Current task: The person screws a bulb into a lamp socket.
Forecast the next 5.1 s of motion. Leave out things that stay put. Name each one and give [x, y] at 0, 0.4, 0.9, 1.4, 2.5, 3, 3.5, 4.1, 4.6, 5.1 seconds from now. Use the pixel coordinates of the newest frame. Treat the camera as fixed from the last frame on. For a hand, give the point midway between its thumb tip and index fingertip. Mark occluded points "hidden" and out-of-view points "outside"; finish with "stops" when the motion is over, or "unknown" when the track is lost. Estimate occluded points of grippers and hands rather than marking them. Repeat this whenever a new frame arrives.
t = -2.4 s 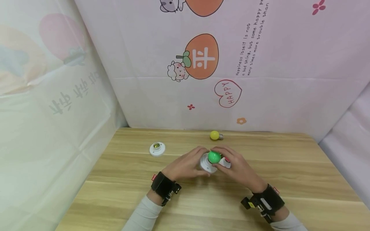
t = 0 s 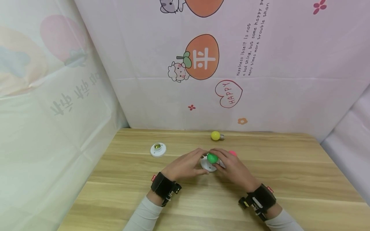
white lamp socket: [158, 150] [158, 150] [158, 150] [158, 150] [158, 150] [158, 150] [158, 150] [165, 148] stops
left hand: [213, 164] [213, 163] [213, 164] [211, 162] [188, 153] [180, 149] [174, 147] [173, 149] [172, 149] [170, 149]
right hand: [215, 158] [215, 158] [215, 159] [217, 157] [229, 145] [227, 140] [225, 139] [222, 139] [223, 140] [226, 140]

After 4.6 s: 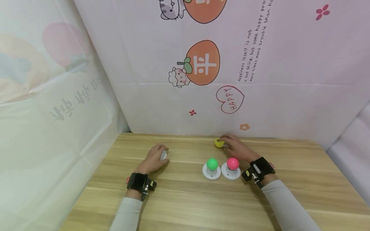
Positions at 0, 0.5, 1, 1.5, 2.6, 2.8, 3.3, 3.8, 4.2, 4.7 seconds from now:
yellow light bulb: [220, 144] [223, 145] [225, 145] [225, 146] [232, 144] [233, 145] [235, 144] [234, 145] [234, 147] [234, 149]
white lamp socket: [164, 155] [162, 155] [162, 155] [162, 155] [164, 156] [165, 156] [167, 155] [168, 156] [169, 157] [172, 157]
left hand: [172, 154] [170, 154] [168, 153] [168, 154] [172, 153] [172, 153] [174, 152] [176, 153] [178, 154] [181, 154]
right hand: [225, 145] [227, 146] [227, 146] [228, 146] [234, 144] [235, 145] [236, 144] [235, 145] [235, 147] [235, 149]

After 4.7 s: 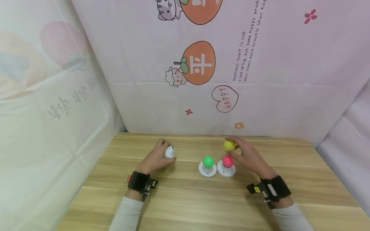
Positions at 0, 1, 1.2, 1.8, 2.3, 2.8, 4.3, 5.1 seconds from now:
yellow light bulb: [229, 146] [228, 147] [226, 147] [224, 148] [223, 149] [222, 149] [214, 155] [213, 156]
white lamp socket: [170, 152] [175, 152] [177, 152] [181, 152] [186, 154] [191, 154] [199, 159] [199, 160]
left hand: [177, 152] [183, 153] [185, 154] [190, 155] [195, 156] [200, 157] [207, 162] [208, 163]
right hand: [230, 146] [228, 148] [228, 148] [227, 149] [225, 151] [224, 150] [217, 157] [215, 159]

